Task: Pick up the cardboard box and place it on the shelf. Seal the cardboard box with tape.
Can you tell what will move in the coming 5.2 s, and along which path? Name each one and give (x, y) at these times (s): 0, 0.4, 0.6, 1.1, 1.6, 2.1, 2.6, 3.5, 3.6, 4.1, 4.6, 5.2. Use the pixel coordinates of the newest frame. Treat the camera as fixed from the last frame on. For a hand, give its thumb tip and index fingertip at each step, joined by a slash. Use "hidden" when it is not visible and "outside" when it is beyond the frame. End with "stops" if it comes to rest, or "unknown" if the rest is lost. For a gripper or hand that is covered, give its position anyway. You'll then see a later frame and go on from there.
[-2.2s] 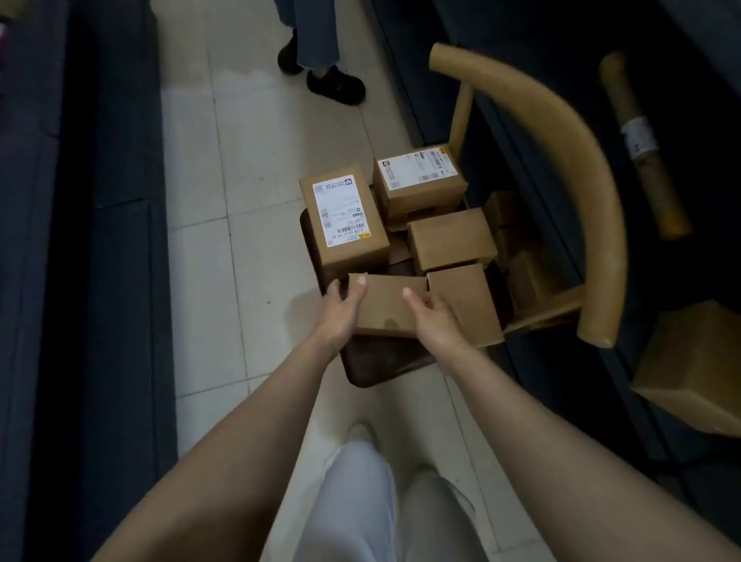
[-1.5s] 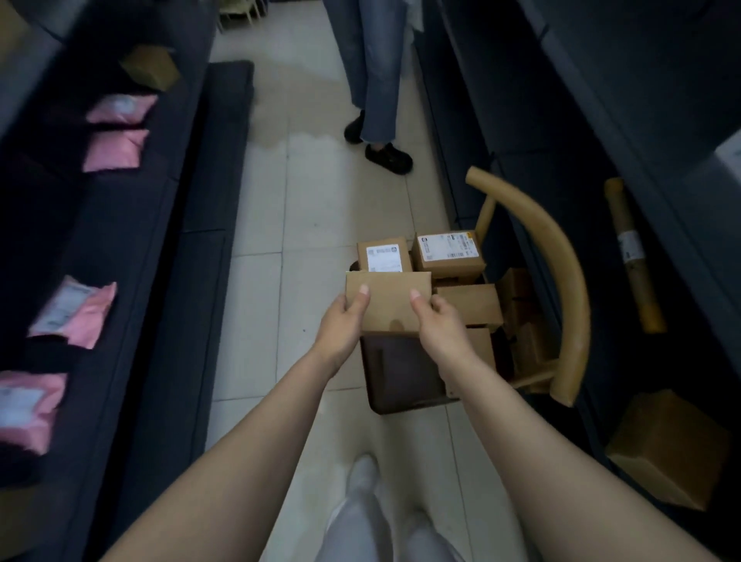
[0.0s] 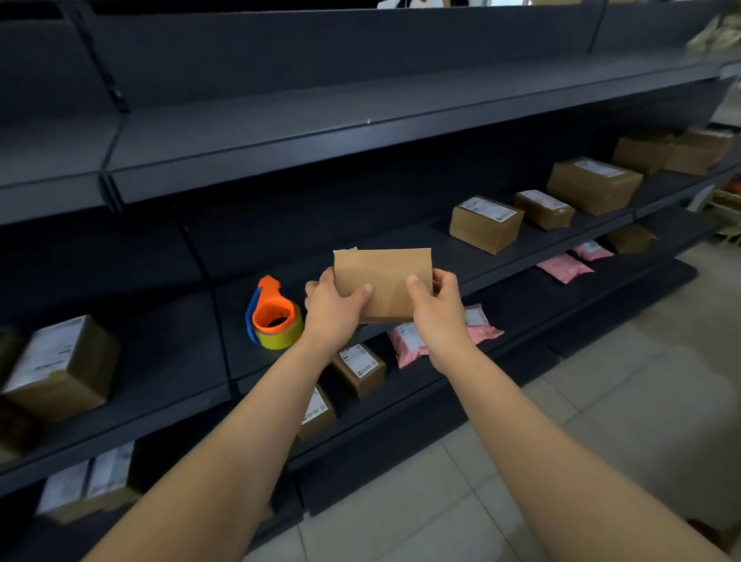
small cardboard box with shipping label: (383, 284) (367, 276) (367, 278) (365, 290) (360, 284) (363, 288) (362, 287) (359, 279) (359, 279) (357, 284) stops
orange and blue tape dispenser: (273, 316) (273, 316) (273, 316) (273, 316) (273, 316) (273, 316) (273, 316) (273, 316) (273, 316) (273, 316) (276, 310) (265, 289)
left hand: (368, 281)/(338, 267) (356, 273)/(330, 272) (362, 274)/(338, 280) (354, 280)/(333, 287) (361, 279)/(324, 275) (343, 268)/(324, 269) (351, 276)/(319, 269) (350, 264)/(325, 261) (347, 266)/(325, 258) (328, 269)/(319, 272) (269, 299)/(252, 295) (249, 296)/(235, 296)
right hand: (412, 274)/(423, 269) (392, 258)/(398, 256) (392, 257)/(393, 257) (390, 269)/(384, 271) (373, 270)/(384, 260) (375, 254)/(383, 254) (376, 260)/(378, 261) (368, 260)/(385, 247) (371, 250)/(383, 250) (384, 256)/(382, 258) (366, 245)/(358, 243) (273, 258)/(274, 275)

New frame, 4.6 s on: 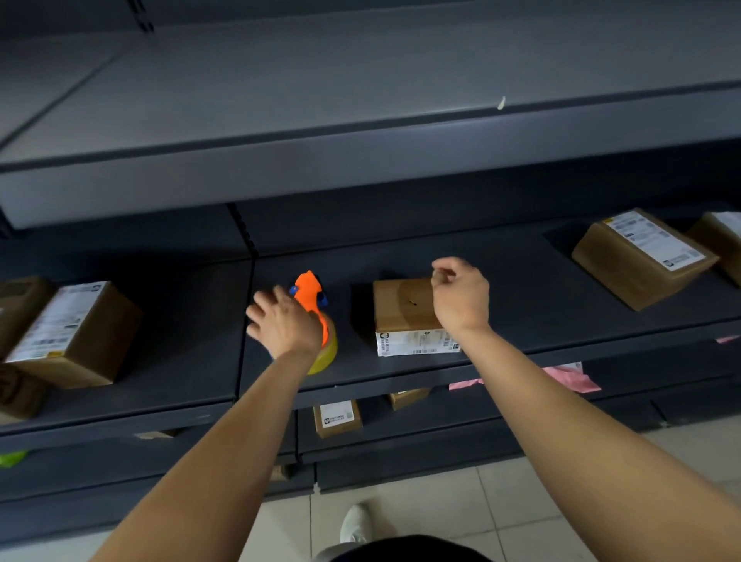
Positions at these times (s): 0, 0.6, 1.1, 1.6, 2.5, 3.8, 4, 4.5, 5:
orange and blue tape dispenser: (310, 319) (295, 301) (327, 273) (373, 244) (454, 286) (542, 280) (534, 290) (527, 302) (513, 306)
left hand: (300, 312)/(282, 299) (269, 313)/(255, 306) (304, 315)/(294, 301) (375, 297)/(363, 273) (393, 262)/(399, 278) (353, 289)/(356, 299) (364, 299)/(365, 309) (381, 302)/(371, 312) (380, 294)/(370, 275)
right hand: (442, 272)/(431, 263) (302, 278)/(303, 295) (298, 254)/(310, 289) (360, 245)/(359, 259) (469, 281)/(466, 280) (534, 259)/(545, 263) (530, 272)/(542, 277) (525, 279)/(531, 273) (513, 283)/(520, 275)

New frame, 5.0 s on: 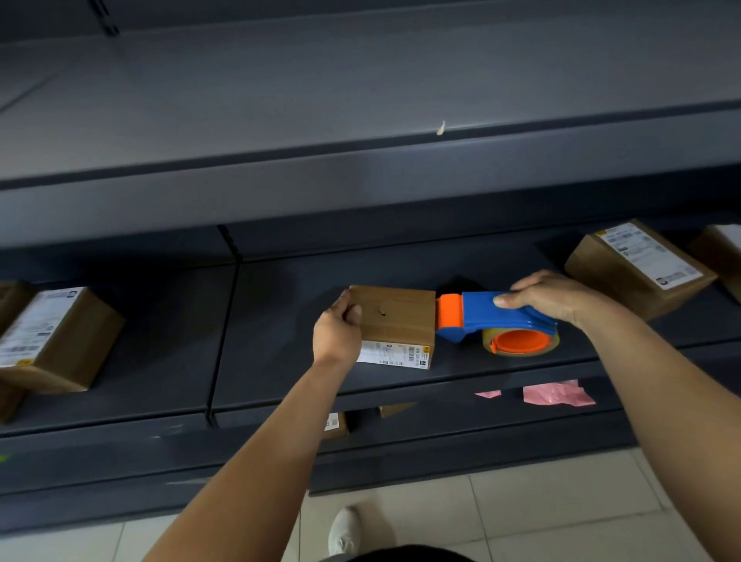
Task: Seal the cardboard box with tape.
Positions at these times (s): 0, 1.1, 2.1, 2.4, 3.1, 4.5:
small cardboard box with shipping label: (391, 326) (357, 312) (343, 314) (333, 313) (342, 316) (330, 340)
orange and blue tape dispenser: (497, 321) (424, 294) (396, 301) (378, 295) (389, 300) (376, 318)
left hand: (355, 307)/(348, 286) (361, 309)/(337, 280) (315, 291)/(333, 294) (308, 273)/(323, 293) (324, 271)/(331, 290) (292, 300)/(290, 284)
right hand: (492, 300)/(504, 290) (424, 272)/(433, 284) (401, 278)/(406, 293) (380, 269)/(390, 289) (386, 285)/(406, 301) (352, 299)/(385, 310)

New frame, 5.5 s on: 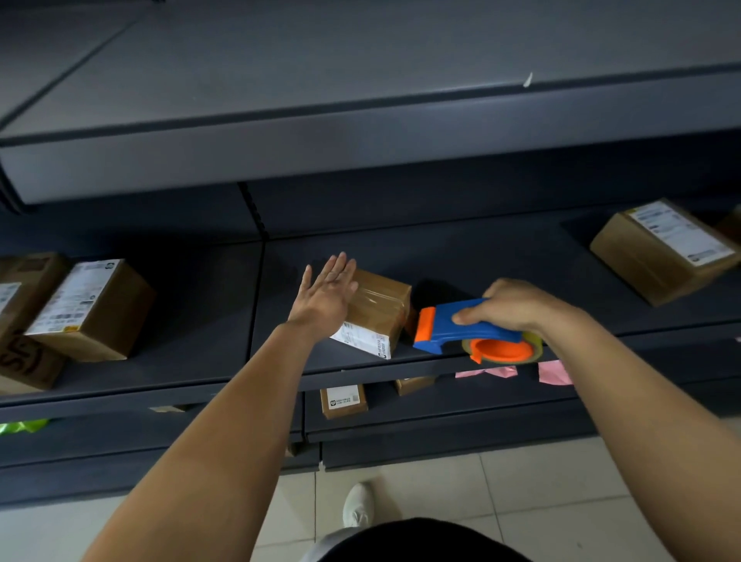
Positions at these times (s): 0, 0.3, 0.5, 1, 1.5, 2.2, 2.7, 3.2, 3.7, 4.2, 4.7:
small cardboard box with shipping label: (370, 312) (371, 312) (372, 311) (372, 313) (373, 312) (364, 302) (331, 308) (332, 305) (328, 301) (320, 313) (327, 325)
orange and blue tape dispenser: (477, 330) (493, 324) (524, 304) (531, 303) (472, 329) (463, 300) (402, 272) (471, 326) (412, 317) (386, 296) (412, 317)
left hand: (350, 281)/(349, 255) (350, 280)/(346, 254) (352, 280)/(345, 252) (351, 282)/(349, 254) (362, 286)/(351, 254) (387, 281)/(351, 272) (326, 246)/(315, 275) (330, 245)/(312, 281) (319, 241)/(304, 270) (315, 252)/(298, 271) (319, 278)/(307, 302)
right hand: (451, 317)/(482, 320) (462, 310)/(497, 313) (495, 286)/(530, 300) (500, 281)/(534, 295) (449, 315)/(476, 318) (436, 283)/(469, 288) (375, 250)/(407, 260) (446, 311)/(483, 329) (393, 297)/(425, 310) (361, 278)/(398, 278) (391, 293)/(430, 307)

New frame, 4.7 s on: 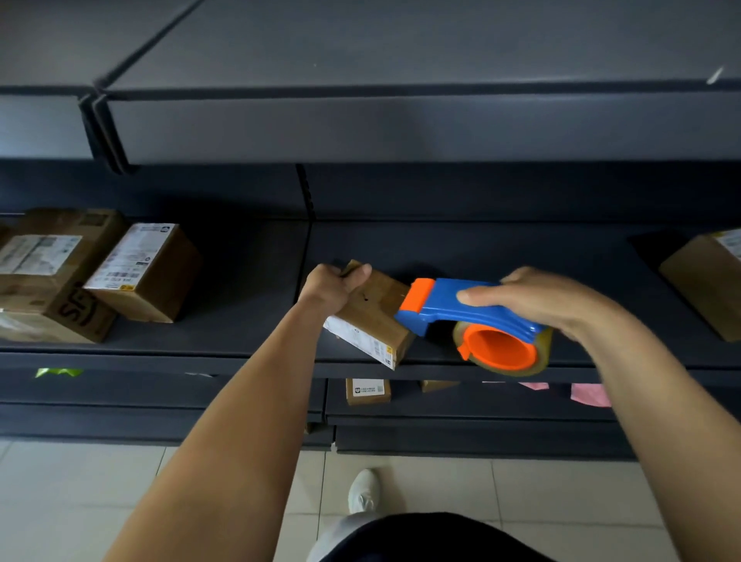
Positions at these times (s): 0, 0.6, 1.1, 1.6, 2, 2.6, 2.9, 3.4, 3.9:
small cardboard box with shipping label: (373, 315) (380, 315) (379, 313) (380, 316) (373, 311) (395, 311) (396, 308) (402, 300) (404, 300)
orange and blue tape dispenser: (475, 322) (479, 362) (479, 353) (478, 348) (480, 328) (459, 281) (460, 284) (520, 341) (522, 283)
left hand: (371, 266)/(354, 289) (375, 263)/(352, 277) (379, 288)/(361, 249) (422, 293)/(368, 254) (423, 288)/(372, 257) (389, 247)/(398, 265) (391, 240)/(399, 262) stops
right hand: (455, 294)/(495, 314) (462, 346)/(487, 370) (458, 332)/(485, 353) (459, 328)/(491, 348) (452, 307)/(496, 318) (431, 249)/(464, 266) (440, 252)/(468, 279) (499, 320)/(541, 346) (504, 284)/(529, 303)

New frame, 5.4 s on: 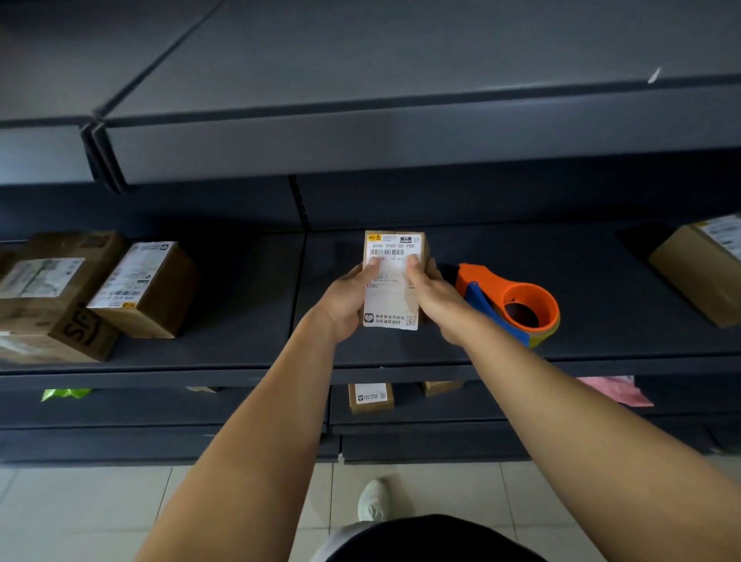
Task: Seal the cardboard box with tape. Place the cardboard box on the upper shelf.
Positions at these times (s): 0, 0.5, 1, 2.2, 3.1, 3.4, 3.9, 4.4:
small cardboard box with shipping label: (393, 279) (398, 285) (401, 311) outside hidden hidden hidden hidden
left hand: (378, 258)/(390, 266) (378, 261)/(387, 277) (379, 291)/(363, 296) unknown
right hand: (406, 255)/(415, 254) (425, 264)/(415, 269) (432, 294)/(416, 271) unknown

